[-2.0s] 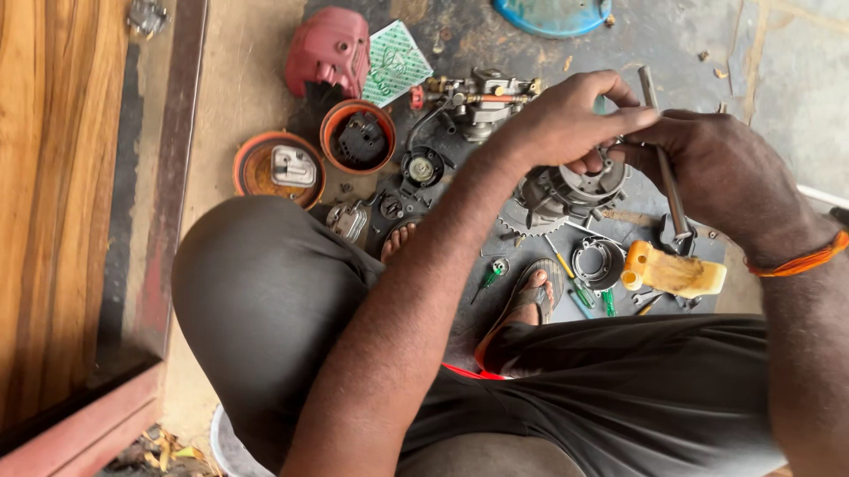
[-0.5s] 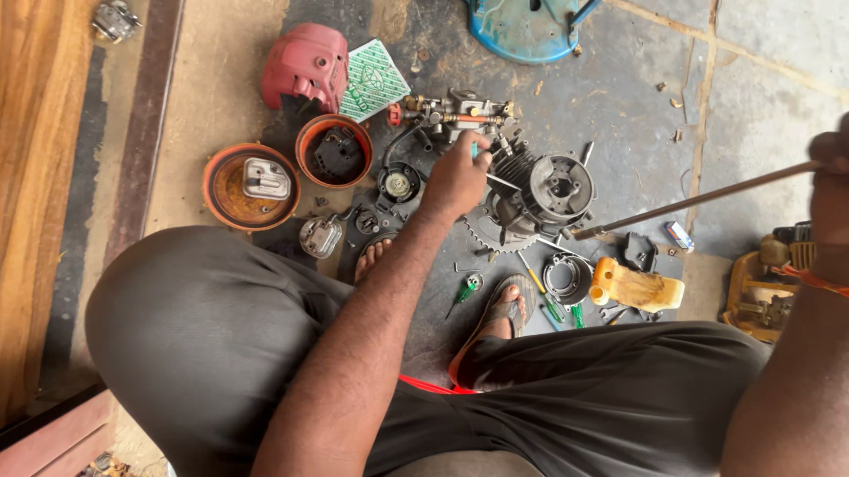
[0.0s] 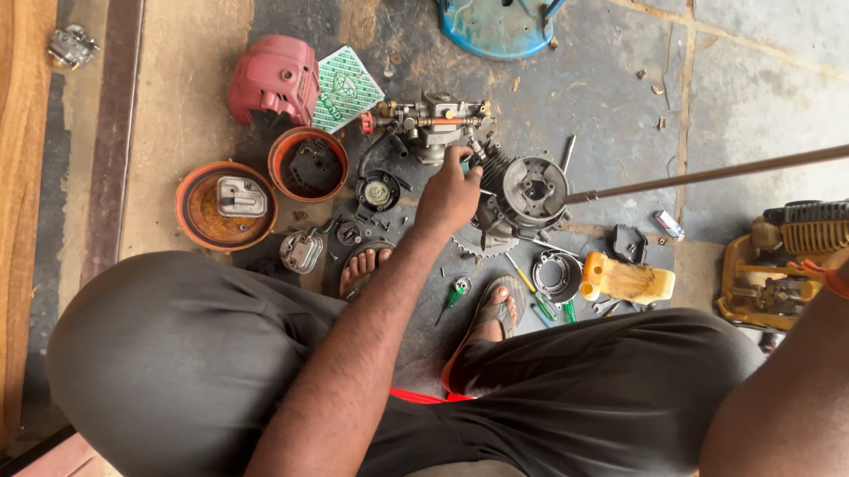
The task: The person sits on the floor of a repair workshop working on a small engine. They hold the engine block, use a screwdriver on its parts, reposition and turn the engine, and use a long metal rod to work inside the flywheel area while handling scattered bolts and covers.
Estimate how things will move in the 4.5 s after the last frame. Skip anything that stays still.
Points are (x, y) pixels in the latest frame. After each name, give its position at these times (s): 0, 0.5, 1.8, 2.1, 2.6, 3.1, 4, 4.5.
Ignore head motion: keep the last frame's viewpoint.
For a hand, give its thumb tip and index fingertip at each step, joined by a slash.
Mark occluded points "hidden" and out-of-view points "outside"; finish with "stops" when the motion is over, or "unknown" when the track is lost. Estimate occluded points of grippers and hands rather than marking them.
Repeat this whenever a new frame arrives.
long metal T-handle socket wrench: (716, 174) (689, 157) (676, 129) (669, 146) (680, 132) (698, 146) (670, 162) (663, 158)
small engine block with flywheel: (520, 193) (516, 196) (536, 198) (538, 202) (524, 202) stops
teal-handled screwdriver: (470, 175) (469, 173) hidden (497, 246) hidden hidden hidden hidden
left hand: (480, 170)/(467, 152) (478, 176)/(460, 153) (517, 173)/(471, 145) (507, 212)/(494, 158) (516, 250)/(509, 150) (474, 224)/(497, 156) (481, 237)/(497, 173) (493, 241)/(497, 176)
right hand: (838, 112)/(833, 148) (808, 105)/(802, 142) (752, 56)/(779, 85) (767, 57)/(782, 86) outside/(824, 53) outside/(833, 79) (832, 94)/(788, 103) (822, 85)/(782, 130)

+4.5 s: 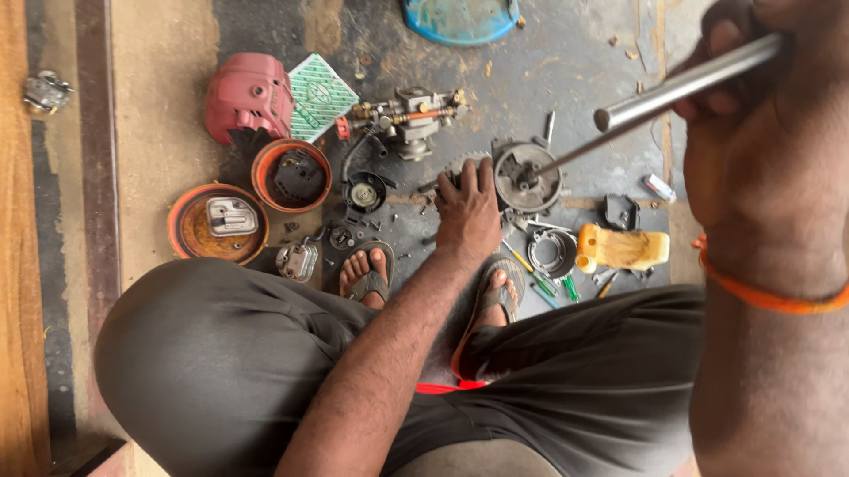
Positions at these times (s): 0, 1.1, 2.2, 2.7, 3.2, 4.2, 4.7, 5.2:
long metal T-handle socket wrench: (637, 122) (647, 110) (629, 156) (640, 171) (590, 154) (567, 175) (621, 107) (578, 168)
small engine block with flywheel: (513, 182) (519, 178) (521, 216) (530, 198) (519, 201) (523, 200) (526, 196) (521, 204)
left hand: (489, 226)/(484, 162) (501, 210)/(491, 149) (495, 216)/(507, 169) (489, 226)/(497, 169) (471, 229)/(470, 165) (468, 232)/(467, 166) (462, 233)/(454, 165) (462, 240)/(445, 173)
right hand: (783, 27)/(749, 78) (786, 3)/(746, 27) (648, 90)/(638, 86) (677, 53)/(661, 32) (536, 128)/(593, 95) (601, 72)/(583, 36) (698, 26)/outside (629, 97)/(611, 65)

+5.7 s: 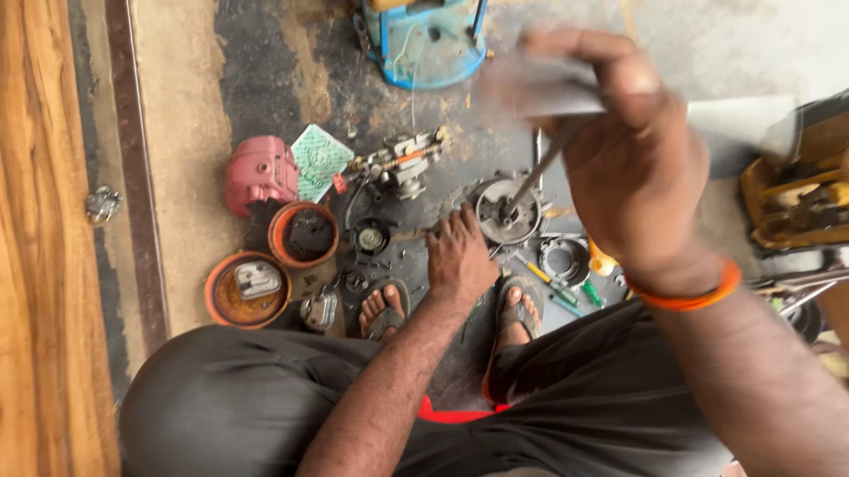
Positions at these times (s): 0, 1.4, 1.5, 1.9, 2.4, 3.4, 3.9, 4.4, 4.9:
long metal T-handle socket wrench: (554, 148) (516, 191) (508, 171) (501, 145) (492, 137) (511, 238) (508, 194) (596, 100) (541, 187)
small engine block with flywheel: (496, 215) (485, 233) (484, 235) (499, 217) (488, 228) (496, 221) (499, 219) (510, 211) (503, 218)
left hand: (497, 261)/(460, 203) (501, 257)/(484, 248) (490, 263)/(482, 262) (477, 297)/(464, 281) (418, 315)/(411, 310) (509, 217)/(469, 184) (507, 245)/(463, 185) (522, 253)/(489, 179) (533, 255)/(494, 181)
right hand: (580, 91)/(537, 31) (470, 220)/(544, 244) (484, 197)/(547, 249) (498, 138)/(525, 95) (532, 143)/(526, 87) (449, 246)/(459, 199) (490, 122)/(473, 102) (628, 53)/outside (528, 136)/(508, 118)

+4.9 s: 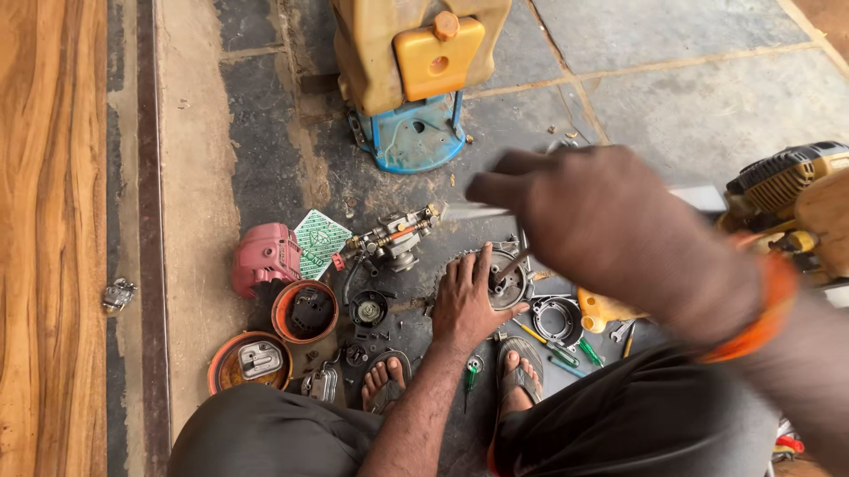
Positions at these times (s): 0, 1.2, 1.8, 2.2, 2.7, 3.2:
long metal T-handle socket wrench: (520, 254) (538, 214) (533, 231) (549, 237) (699, 213) hidden
left hand: (528, 314)/(484, 245) (530, 312)/(484, 243) (530, 310)/(484, 241) (533, 311)/(486, 243) (487, 274)/(470, 253) (465, 293)/(471, 288)
right hand: (502, 211)/(484, 196) (578, 176)/(558, 141) (543, 168)/(499, 208) (601, 146)/(550, 189) (838, 112)/(763, 145) (660, 328)/(637, 341)

